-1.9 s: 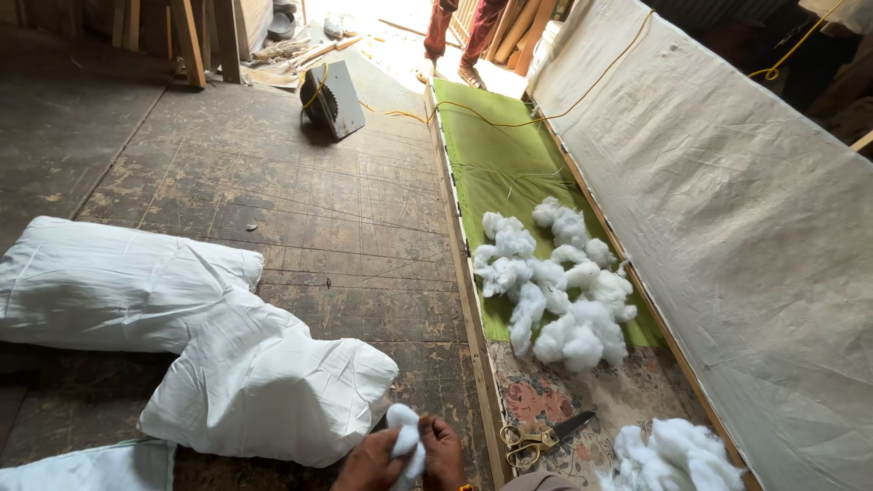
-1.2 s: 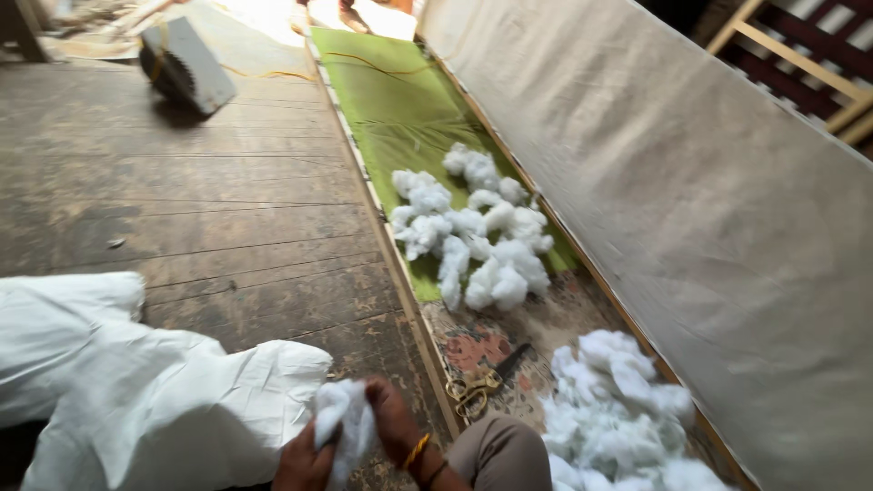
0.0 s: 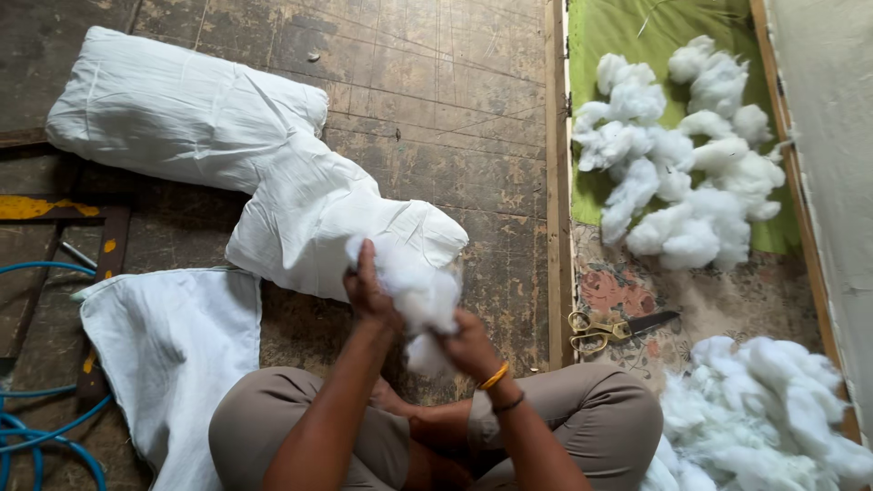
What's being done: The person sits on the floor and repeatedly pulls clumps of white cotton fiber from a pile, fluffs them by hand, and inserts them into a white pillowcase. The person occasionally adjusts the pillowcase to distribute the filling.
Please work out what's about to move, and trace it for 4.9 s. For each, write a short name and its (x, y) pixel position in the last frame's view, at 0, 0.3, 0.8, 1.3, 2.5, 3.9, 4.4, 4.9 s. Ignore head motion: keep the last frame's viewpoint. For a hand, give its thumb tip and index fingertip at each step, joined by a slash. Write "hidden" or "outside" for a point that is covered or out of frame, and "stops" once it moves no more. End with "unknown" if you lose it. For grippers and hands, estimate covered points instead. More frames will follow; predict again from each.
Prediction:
clump of white cotton fiber: (416, 293) (466, 292) (514, 275) (478, 285) (476, 285) (455, 300) (461, 278) (485, 288)
left hand: (363, 244)/(378, 243) (425, 267)/(420, 266) (430, 297)/(436, 281) (455, 301)/(452, 295) (464, 315)/(457, 311) (421, 274)/(411, 269) (433, 266)/(424, 261) (423, 270)/(425, 272)
right hand: (432, 320)/(432, 305) (517, 275)/(502, 267) (511, 278)/(504, 270) (503, 283)/(502, 273) (488, 294)/(489, 283) (461, 303)/(463, 284) (453, 304)/(450, 286) (499, 297)/(492, 291)

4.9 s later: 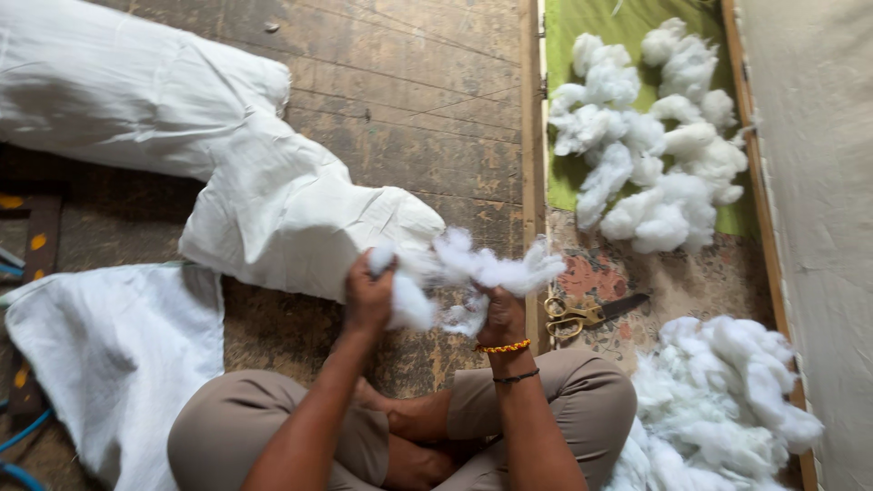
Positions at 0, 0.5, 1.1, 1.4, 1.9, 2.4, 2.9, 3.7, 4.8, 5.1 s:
clump of white cotton fiber: (464, 273) (443, 294) (442, 287) (461, 289) (460, 287) (479, 288) (499, 254) (420, 246) hidden hidden
partly stuffed white pillowcase: (300, 218) (300, 218) (300, 218) (300, 218) (300, 218) (300, 218) (297, 205) (299, 223) (309, 248) (304, 261)
left hand: (400, 258)/(402, 260) (428, 288)/(426, 281) (404, 259)/(410, 264) (412, 263)/(414, 277) (387, 246)/(390, 274) (435, 268)/(450, 256) (388, 251)/(397, 222) (360, 300)/(393, 248) (423, 309)/(442, 279) (319, 247)/(329, 206)
right hand: (479, 281)/(472, 275) (435, 301)/(441, 279) (417, 308)/(427, 277) (451, 301)/(443, 293) (465, 287)/(463, 270) (467, 282)/(461, 273) (502, 242)/(490, 233) (368, 259)/(350, 250) (337, 276)/(318, 262) (320, 276)/(304, 262)

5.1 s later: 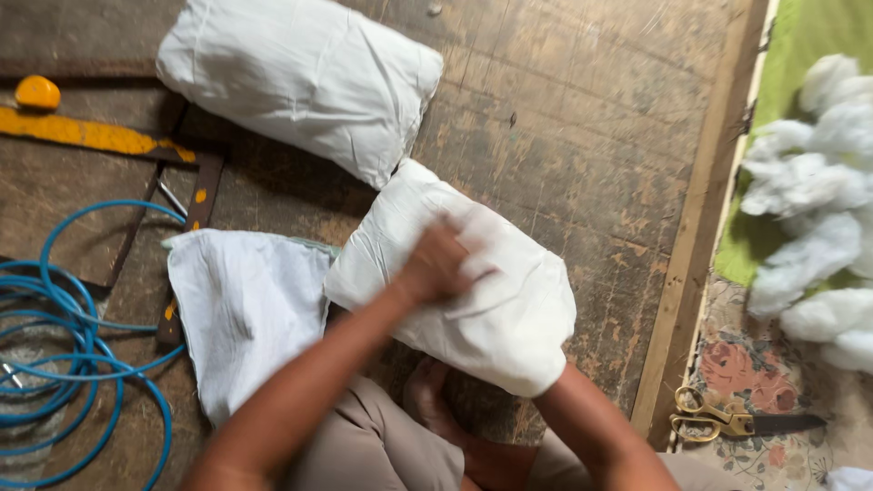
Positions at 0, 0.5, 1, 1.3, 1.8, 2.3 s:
partly stuffed white pillowcase: (457, 284) (446, 278) (439, 275) (436, 259) (461, 269) (437, 253)
left hand: (481, 290)/(502, 245) (451, 254)/(446, 204) (468, 242)/(461, 228) (494, 243)/(488, 238) (431, 266)/(436, 208) (407, 241)/(408, 206)
right hand: (470, 308)/(456, 284) (444, 296)/(435, 272) (459, 273)/(450, 249) (459, 255)/(450, 233) (460, 307)/(443, 281) (506, 342)/(483, 316)

